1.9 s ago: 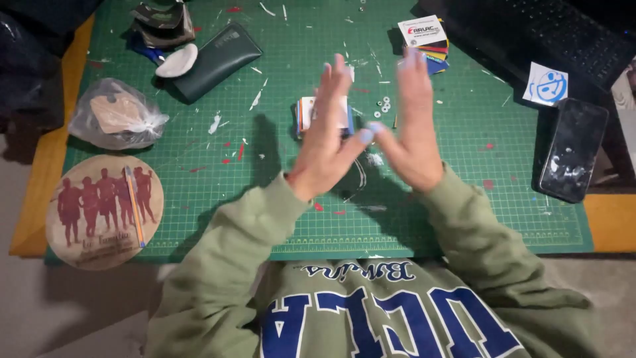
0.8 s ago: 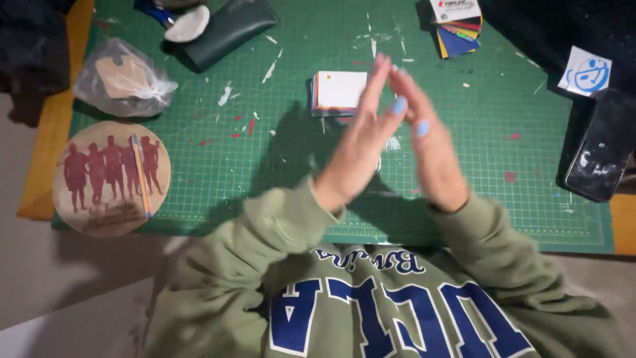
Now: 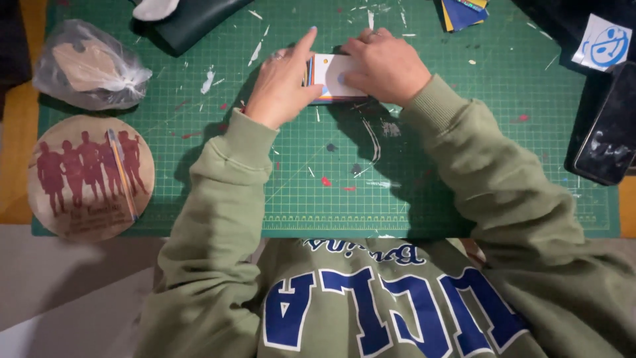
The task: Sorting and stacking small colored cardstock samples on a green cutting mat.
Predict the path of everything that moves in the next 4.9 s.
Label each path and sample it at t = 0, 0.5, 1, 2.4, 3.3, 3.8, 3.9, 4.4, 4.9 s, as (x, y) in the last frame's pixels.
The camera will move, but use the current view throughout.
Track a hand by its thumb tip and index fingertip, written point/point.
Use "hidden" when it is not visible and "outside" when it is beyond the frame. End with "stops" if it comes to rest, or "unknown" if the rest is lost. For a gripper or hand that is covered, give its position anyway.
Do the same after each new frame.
stack of colored sample cards: (337, 80) (345, 66) (353, 68) (334, 73) stops
white sample card: (339, 76) (345, 62) hidden (334, 69) (367, 98) (380, 136) (379, 136) stops
small metal screw: (423, 88) (423, 88) (423, 88) hidden hidden hidden hidden (371, 111) hidden
left hand: (320, 89)/(313, 28) (329, 81)/(337, 30) (340, 82)/(345, 38) (316, 73)/(310, 51) (339, 80)/(343, 79) (360, 112)/(363, 116) stops
right hand: (352, 75)/(345, 49) (356, 72)/(365, 53) (366, 84)/(359, 54) (420, 81)/(425, 76) (393, 94)/(393, 88) (365, 123)/(367, 116) (364, 125)/(366, 117) (397, 104)/(383, 102) (381, 110)/(375, 107)

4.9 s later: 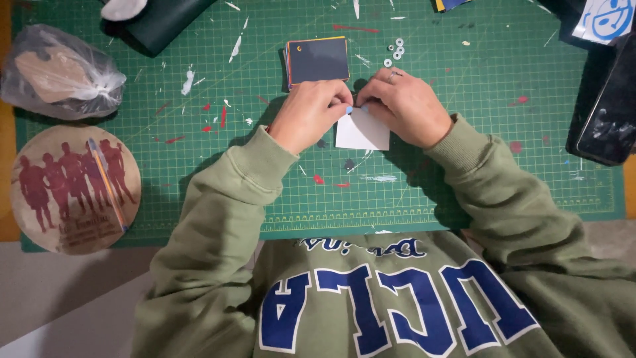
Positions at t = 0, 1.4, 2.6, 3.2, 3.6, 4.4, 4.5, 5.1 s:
black smartphone: (609, 105) (609, 105) (609, 105) (609, 105) outside (627, 90) (624, 90) (629, 90)
left hand: (344, 105)/(347, 110) (348, 113)/(359, 94) (361, 119)/(356, 110) (349, 106)/(348, 108) (349, 103)/(350, 107) (352, 104)/(347, 110) stops
right hand: (368, 102)/(362, 100) (367, 110)/(357, 101) (366, 112)/(356, 98) (492, 83)/(505, 49) (590, 92)/outside outside (634, 107)/outside (618, 116)/outside

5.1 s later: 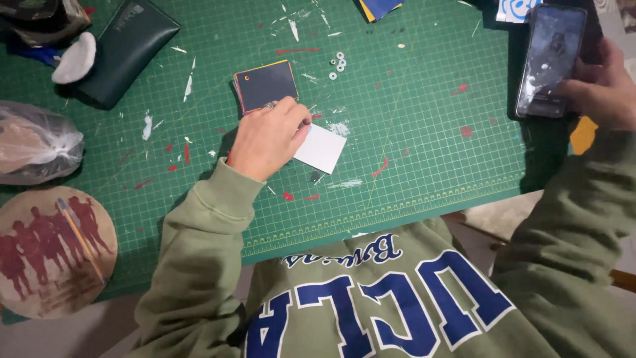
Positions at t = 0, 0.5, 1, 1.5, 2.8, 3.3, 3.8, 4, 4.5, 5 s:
white sample card: (319, 148) (318, 149) (317, 136) stops
black smartphone: (551, 62) (550, 63) (551, 63) (555, 65) (557, 66) (558, 65) (558, 65) (558, 65) (560, 55) (560, 51)
left hand: (304, 123)/(301, 125) (301, 124)/(299, 131) (295, 120)/(291, 127) (296, 122)/(293, 128) (298, 126)/(296, 117) (297, 129)/(296, 118) (290, 119)/(296, 111) (288, 119)/(294, 110) stops
right hand: (550, 86)/(584, 38) (558, 71)/(582, 40) (539, 70)/(575, 33) (561, 96)/(567, 44) (564, 77)/(571, 40) unknown

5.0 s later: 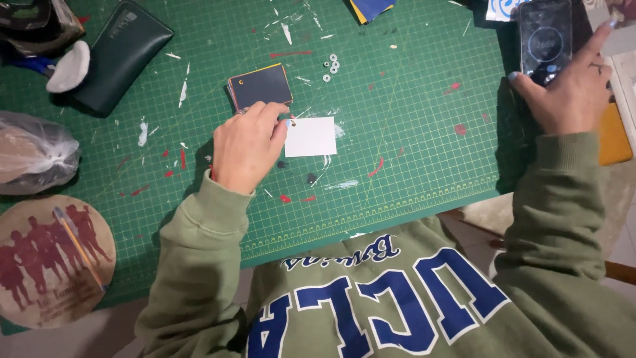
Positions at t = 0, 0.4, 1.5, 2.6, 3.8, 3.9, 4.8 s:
dark gray sample card: (261, 88) (261, 88) (261, 88) (248, 96) (272, 123) (275, 129) (286, 145)
black smartphone: (547, 48) (538, 96) (517, 102) stops
left hand: (280, 121)/(284, 112) (280, 120)/(283, 112) (286, 128)/(282, 131) (226, 94)/(230, 87) (270, 105)/(280, 114) (261, 109)/(278, 105) (277, 122)/(280, 136)
right hand: (515, 71)/(613, 26) (526, 122)/(594, 63) (279, 107)/(264, 76) (277, 94)/(272, 89) (305, 104)/(292, 100) (314, 103)/(302, 102) (319, 115)/(319, 121)

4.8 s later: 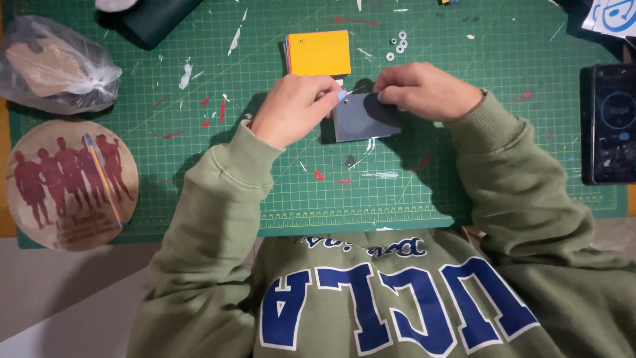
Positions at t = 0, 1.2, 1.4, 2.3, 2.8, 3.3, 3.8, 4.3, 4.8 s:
dark gray sample card: (366, 117) (353, 128) (353, 128) (353, 128) (353, 128) (353, 128) hidden hidden hidden
yellow sample card: (320, 53) (320, 53) (320, 53) (316, 64) (361, 108) (386, 117) (361, 117) (360, 121) (358, 122)
left hand: (338, 91)/(335, 107) (331, 105)/(335, 98) (324, 87)/(323, 86) (301, 42)/(311, 55) (340, 82)/(337, 94) (336, 83)/(336, 96) (325, 93)/(340, 94) (319, 94)/(332, 93) (312, 77)/(321, 78)
right hand: (382, 93)/(377, 100) (369, 99)/(381, 80) (353, 78)/(358, 56) (351, 76)/(345, 57) (400, 58)/(373, 58) (387, 93)/(377, 94) (368, 92)/(357, 93) (368, 103)/(362, 91) (365, 143)/(359, 94)

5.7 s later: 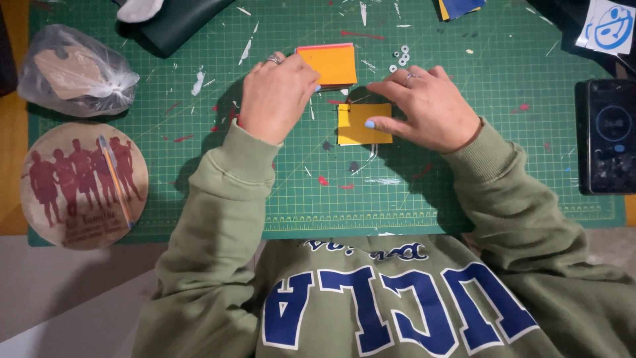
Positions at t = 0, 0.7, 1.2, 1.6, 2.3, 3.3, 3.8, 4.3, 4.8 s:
amber sample card: (328, 66) (326, 68) (375, 97) (370, 115) (367, 119) stops
left hand: (315, 85)/(312, 85) (312, 75)/(314, 80) (361, 90)/(362, 94) (339, 79)/(338, 75) (341, 92)/(340, 94) (327, 84)/(326, 83) (318, 83)/(312, 67) (316, 83)/(323, 71) (311, 68)/(313, 69)
right hand: (368, 127)/(370, 85) (376, 100)/(381, 75) (396, 76)/(380, 68) (382, 98)/(365, 91) (384, 100)/(366, 94) (371, 151)/(369, 96) (364, 146)/(366, 93) (366, 129)/(371, 90) (371, 106)/(378, 78)

